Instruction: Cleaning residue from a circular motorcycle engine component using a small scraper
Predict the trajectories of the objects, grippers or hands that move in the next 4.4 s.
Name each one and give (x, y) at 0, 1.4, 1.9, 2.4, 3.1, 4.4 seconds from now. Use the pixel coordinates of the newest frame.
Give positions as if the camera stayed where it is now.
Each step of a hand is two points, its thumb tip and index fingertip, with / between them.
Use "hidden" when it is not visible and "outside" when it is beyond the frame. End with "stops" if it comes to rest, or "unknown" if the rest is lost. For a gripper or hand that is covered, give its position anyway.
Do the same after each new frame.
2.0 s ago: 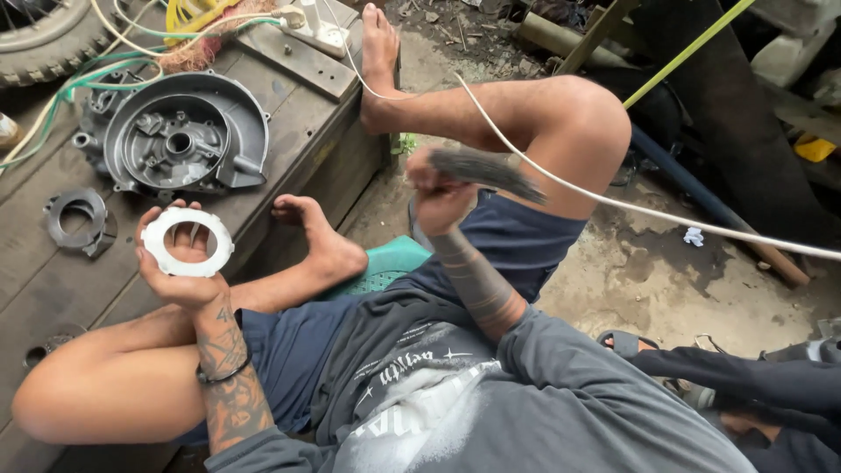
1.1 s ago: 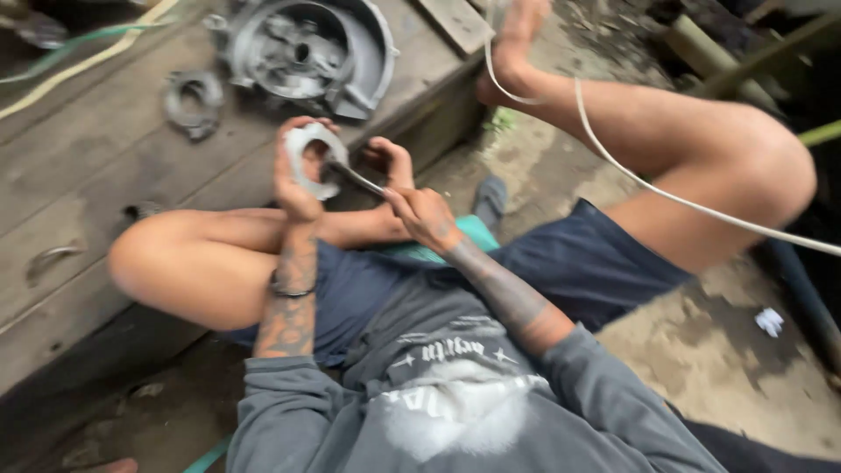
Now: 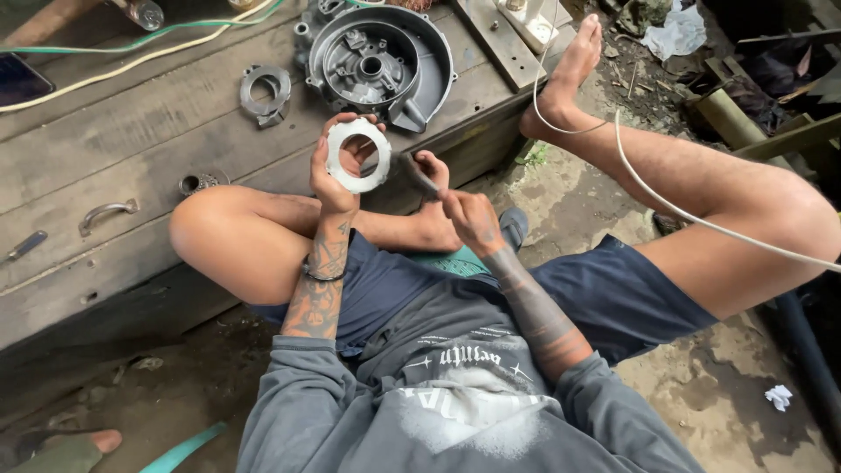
small dark wire brush scraper: (426, 180) (416, 184) (398, 203) (427, 178) (423, 182) (416, 186)
right hand: (446, 193)/(450, 217) (437, 196)/(446, 221) (421, 212)/(433, 232) (445, 192)/(453, 215) (445, 197)/(448, 216) (437, 198)/(440, 216)

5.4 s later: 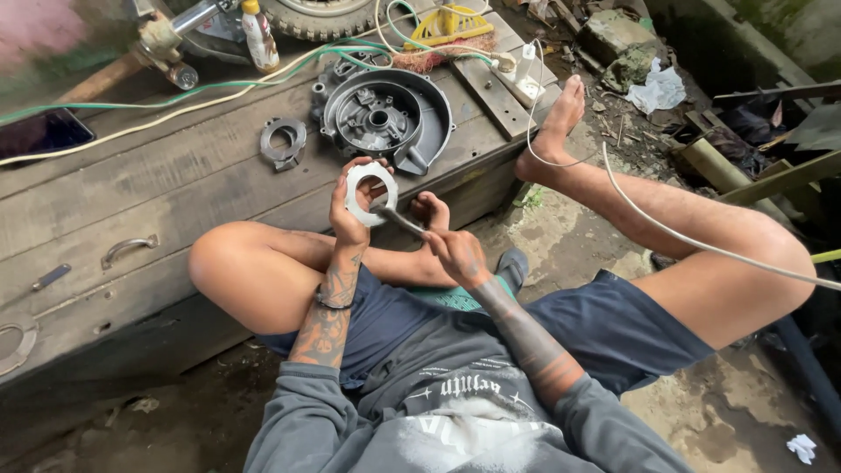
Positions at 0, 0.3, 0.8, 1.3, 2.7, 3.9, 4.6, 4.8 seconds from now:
small dark wire brush scraper: (406, 223) (413, 221) (423, 209) (411, 223) (409, 221) (429, 211) (421, 219) (424, 209)
right hand: (429, 232)/(437, 252) (431, 231)/(438, 249) (442, 224)/(446, 246) (434, 232)/(441, 250) (429, 230)/(436, 249) (447, 222)/(448, 242) (443, 229)/(445, 247) (445, 222)/(448, 244)

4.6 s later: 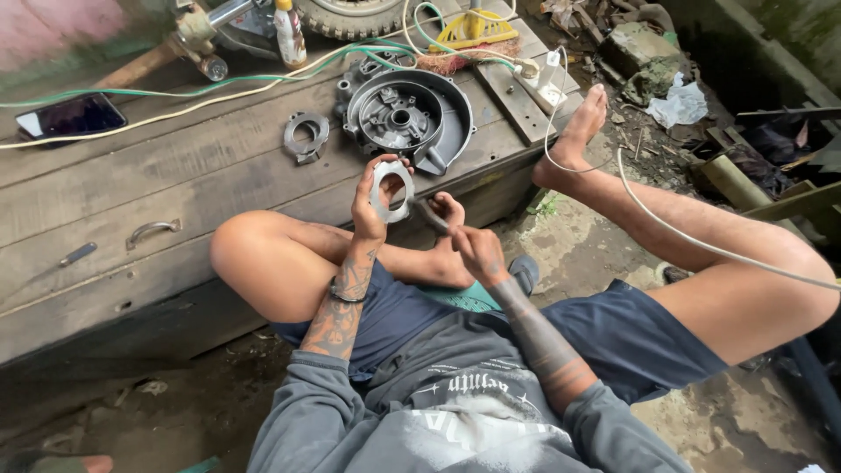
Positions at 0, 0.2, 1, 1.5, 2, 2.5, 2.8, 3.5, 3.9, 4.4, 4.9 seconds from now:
small dark wire brush scraper: (435, 219) (438, 209) (424, 224) (428, 214) (428, 212) (424, 217) (421, 216) (426, 210) (436, 203) (417, 220) (429, 208)

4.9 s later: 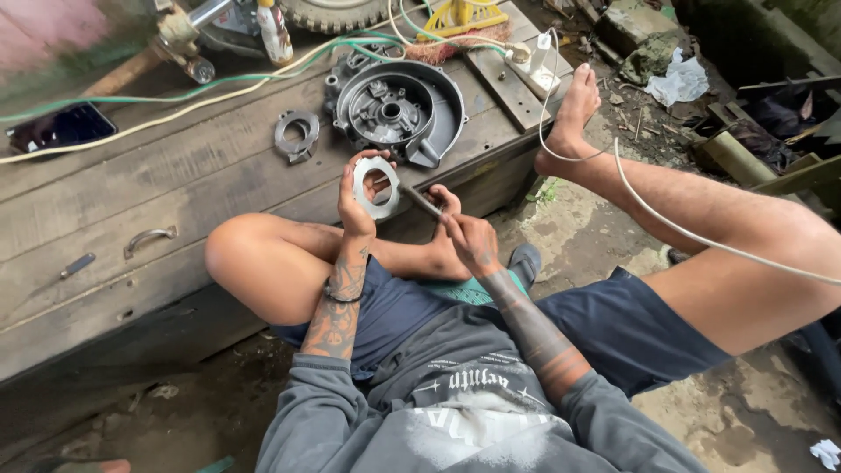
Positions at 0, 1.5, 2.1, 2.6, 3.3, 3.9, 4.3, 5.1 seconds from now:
shiny silver notched metal ring: (376, 187) (370, 190) (360, 186) (351, 179) (358, 177) (353, 185) stops
small dark wire brush scraper: (424, 204) (416, 210) (411, 204) (380, 209) (412, 190) (402, 198) (406, 201) (399, 204)
left hand: (345, 167)/(374, 152) (342, 174)/(365, 156) (330, 176)/(352, 150) (319, 175)/(337, 145) (326, 172)/(346, 141) (323, 180)/(342, 152) stops
right hand: (446, 216)/(451, 235) (437, 224)/(438, 246) (425, 217)/(426, 242) (399, 224)/(416, 244) (431, 206)/(430, 231) (423, 213)/(429, 233) (424, 212)/(428, 236) (419, 217)/(426, 238)

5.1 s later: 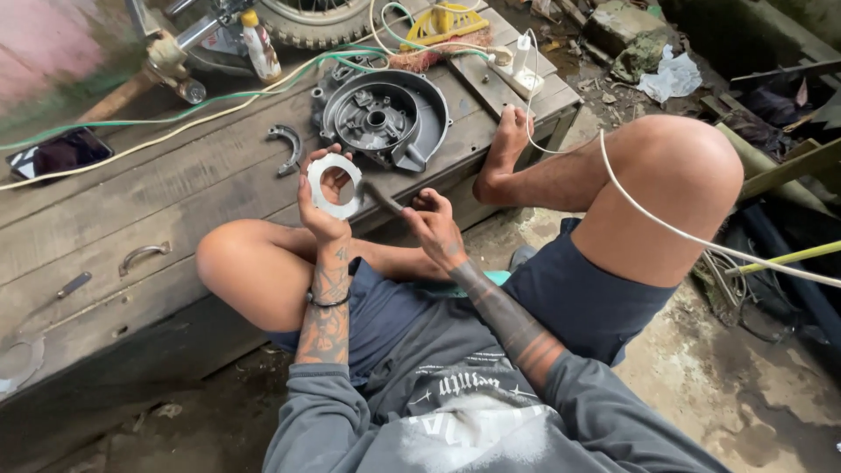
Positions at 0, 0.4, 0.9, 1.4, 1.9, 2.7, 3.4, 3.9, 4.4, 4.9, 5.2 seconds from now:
small dark wire brush scraper: (385, 201) (389, 201) (392, 199) (374, 216) (388, 204) (395, 196) (396, 196) (392, 197) (376, 222) (391, 199) (394, 199)
right hand: (406, 213)/(415, 234) (408, 211)/(417, 233) (410, 211)/(414, 227) (395, 223)/(413, 240) (408, 213)/(415, 232) (412, 209)/(420, 232) (412, 211)/(420, 233) (408, 210)/(409, 210) (396, 226)/(410, 239) (413, 212)/(419, 228) (415, 210)/(423, 227)

